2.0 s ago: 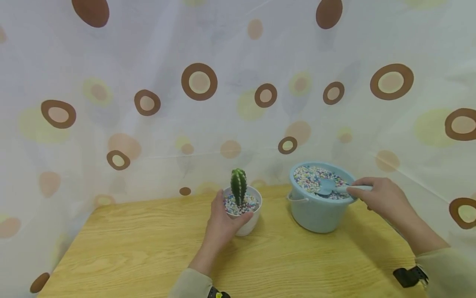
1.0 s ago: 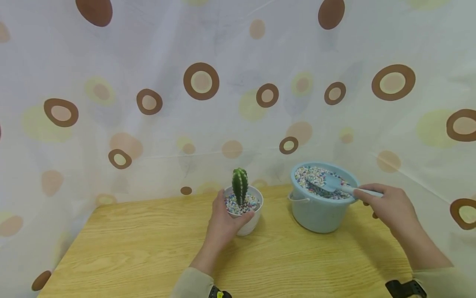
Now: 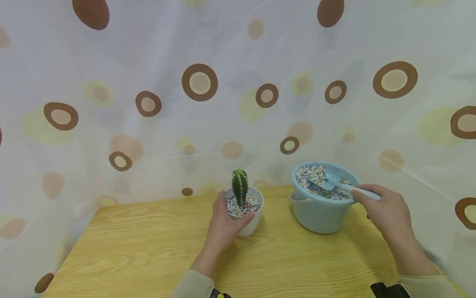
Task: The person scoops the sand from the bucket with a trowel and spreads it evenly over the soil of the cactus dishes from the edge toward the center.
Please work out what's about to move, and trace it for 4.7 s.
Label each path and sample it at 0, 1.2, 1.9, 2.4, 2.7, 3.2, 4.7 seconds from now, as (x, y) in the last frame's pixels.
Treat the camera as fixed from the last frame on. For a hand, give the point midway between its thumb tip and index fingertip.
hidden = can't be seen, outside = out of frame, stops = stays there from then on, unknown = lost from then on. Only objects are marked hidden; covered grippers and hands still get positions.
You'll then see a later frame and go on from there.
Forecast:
light blue plastic trowel: (342, 186) (341, 187) (330, 186) (314, 190) (307, 193) (294, 196) (280, 199)
right hand: (356, 187) (353, 188) (341, 185) (328, 189) (320, 192) (307, 193) (292, 198)

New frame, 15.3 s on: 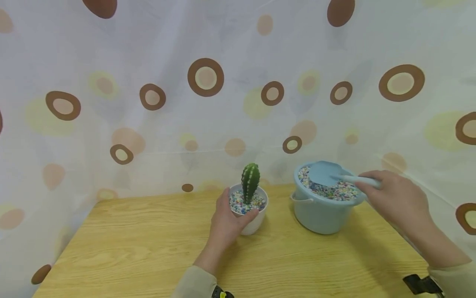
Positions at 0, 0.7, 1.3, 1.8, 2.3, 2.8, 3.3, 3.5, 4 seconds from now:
light blue plastic trowel: (341, 177) (358, 182) (365, 181) (371, 181) (369, 183) (358, 188) (351, 188) (348, 188) hidden
right hand: (357, 178) (377, 179) (385, 177) (390, 178) (385, 179) (370, 186) (362, 187) (360, 186) unknown

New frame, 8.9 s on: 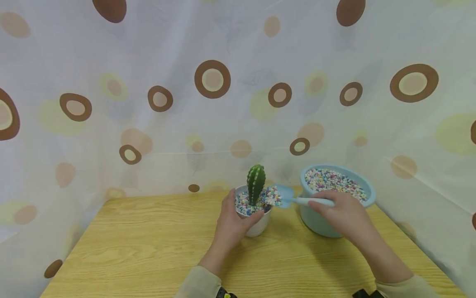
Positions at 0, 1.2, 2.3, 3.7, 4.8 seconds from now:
right hand: (312, 198) (304, 198) stops

